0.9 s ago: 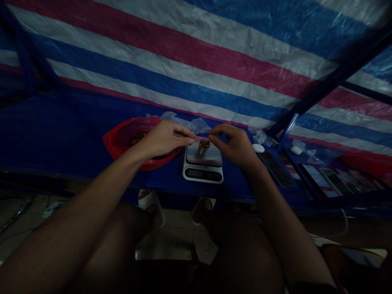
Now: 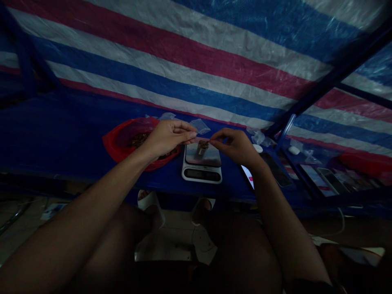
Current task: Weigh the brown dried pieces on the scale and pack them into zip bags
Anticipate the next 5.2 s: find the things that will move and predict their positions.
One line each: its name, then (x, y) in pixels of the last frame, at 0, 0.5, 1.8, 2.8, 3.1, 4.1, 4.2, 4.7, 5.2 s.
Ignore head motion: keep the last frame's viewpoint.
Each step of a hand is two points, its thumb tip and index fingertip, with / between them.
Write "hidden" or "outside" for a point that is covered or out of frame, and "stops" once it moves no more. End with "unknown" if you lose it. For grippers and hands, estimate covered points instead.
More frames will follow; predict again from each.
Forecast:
left hand: (200, 135)/(197, 132) (196, 139)/(197, 132) (197, 143)/(198, 139) (197, 141)/(197, 137) (196, 141)/(197, 137) (201, 142)/(207, 141) (202, 142)/(207, 142) (203, 140)/(210, 132) (203, 141)/(211, 136)
right hand: (210, 141)/(209, 142) (209, 147)/(207, 147) (220, 133)/(217, 133) (207, 141)/(208, 142) (206, 143)/(208, 144) (208, 140)/(208, 143) (209, 140)/(208, 144) (207, 136)/(207, 141) (208, 139)/(206, 143)

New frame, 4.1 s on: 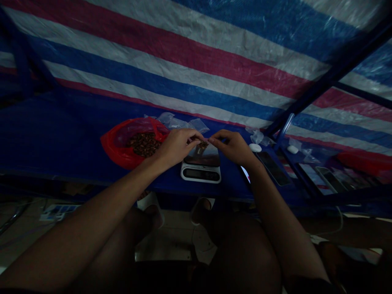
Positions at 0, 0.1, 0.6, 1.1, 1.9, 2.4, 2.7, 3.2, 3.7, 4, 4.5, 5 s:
left hand: (200, 142)/(205, 141) (201, 142)/(206, 142) (202, 140)/(209, 132) (202, 141)/(210, 135) (204, 134)/(210, 118) (191, 130)/(197, 126) (180, 140)/(186, 139) (176, 143)/(179, 143) (183, 137)/(185, 140) (194, 133)/(199, 133) (205, 139)/(215, 132) (206, 138)/(213, 130)
right hand: (207, 140)/(207, 143) (208, 139)/(207, 144) (205, 136)/(206, 140) (206, 139)/(205, 143) (204, 137)/(204, 129) (209, 135)/(209, 137) (208, 139)/(207, 142) (207, 140)/(205, 143) (207, 140)/(204, 143) (210, 134)/(208, 137) (213, 132)/(210, 135) (215, 132)/(212, 134)

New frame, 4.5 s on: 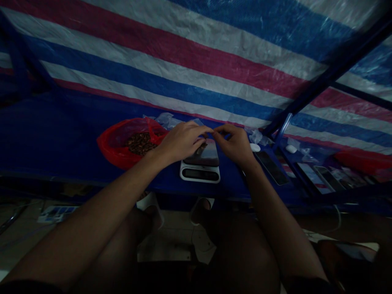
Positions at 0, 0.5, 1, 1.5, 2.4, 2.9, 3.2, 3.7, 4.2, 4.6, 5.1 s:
small clear zip bag: (180, 126) (180, 126) (180, 126) (180, 126) hidden hidden (191, 129) (181, 125) (173, 122) (179, 138) (187, 143)
left hand: (204, 140)/(213, 132) (205, 138)/(212, 130) (175, 146)/(183, 148) (183, 147)/(183, 149) (197, 131)/(201, 132) (185, 126)/(194, 119) (188, 128)/(194, 130) (184, 131)/(178, 128) (175, 125)/(175, 112) (185, 146)/(189, 128) (189, 150)/(194, 132)
right hand: (212, 132)/(209, 135) (214, 132)/(211, 134) (215, 133)/(213, 136) (214, 134)/(212, 137) (215, 133)/(213, 137) (214, 132)/(212, 136) (215, 134)/(212, 138) (218, 133)/(215, 134) (218, 134)/(218, 127) (210, 150)/(210, 135) (199, 156)/(201, 141)

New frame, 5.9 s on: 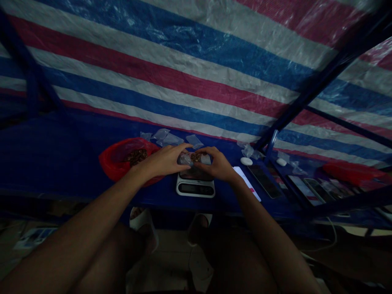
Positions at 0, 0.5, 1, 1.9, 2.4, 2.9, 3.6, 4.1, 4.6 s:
small clear plastic cup: (200, 159) (197, 159) (196, 159) (195, 153) (194, 149) (191, 151) (191, 147) (197, 165) hidden
small clear zip bag: (185, 158) (185, 158) (184, 157) (183, 154) (182, 152) (181, 153) (180, 152) (179, 145) (186, 150)
portion of brown dried pieces: (196, 158) (193, 158) (191, 158) (184, 154) (182, 153) (180, 154) (180, 154) (178, 148) (184, 152)
left hand: (188, 166)/(193, 147) (189, 165)/(194, 147) (189, 164)/(193, 148) (192, 161)/(192, 153) (192, 158)/(192, 150) (191, 161)/(191, 144) (192, 161)/(189, 146) (190, 151)/(182, 132) (198, 161)/(184, 129)
right hand: (195, 164)/(194, 154) (192, 163)/(189, 156) (192, 164)/(188, 153) (191, 158)/(192, 148) (190, 154)/(194, 144) (188, 154)/(188, 145) (189, 150)/(193, 141) (199, 163)/(196, 151) (192, 148)/(193, 148)

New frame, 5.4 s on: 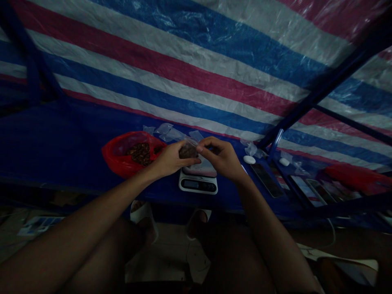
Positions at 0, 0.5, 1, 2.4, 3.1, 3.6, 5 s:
small clear zip bag: (189, 151) (193, 152) (190, 154) (189, 151) (186, 151) (185, 150) (218, 144)
portion of brown dried pieces: (188, 152) (192, 155) (188, 157) (187, 154) (185, 153) (183, 153) (218, 146)
left hand: (201, 162)/(197, 149) (197, 145)/(196, 144) (193, 144)/(190, 145) (193, 143)/(190, 143) (194, 141)/(191, 143) (191, 140)/(188, 140) (155, 158)/(173, 150)
right hand: (195, 148)/(197, 151) (199, 144)/(205, 136) (197, 145)/(199, 149) stops

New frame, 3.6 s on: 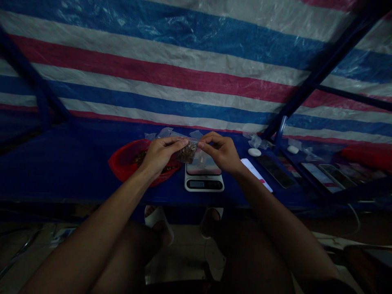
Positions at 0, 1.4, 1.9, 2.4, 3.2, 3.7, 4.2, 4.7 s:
small clear zip bag: (186, 152) (218, 141) stops
portion of brown dried pieces: (184, 154) (219, 142) stops
left hand: (189, 141)/(188, 141) (159, 163)/(175, 153) (171, 145)/(176, 138) (165, 146)/(164, 150) (163, 167)/(167, 161) (165, 167)/(169, 165) (165, 165)/(168, 166) (170, 159)/(174, 160)

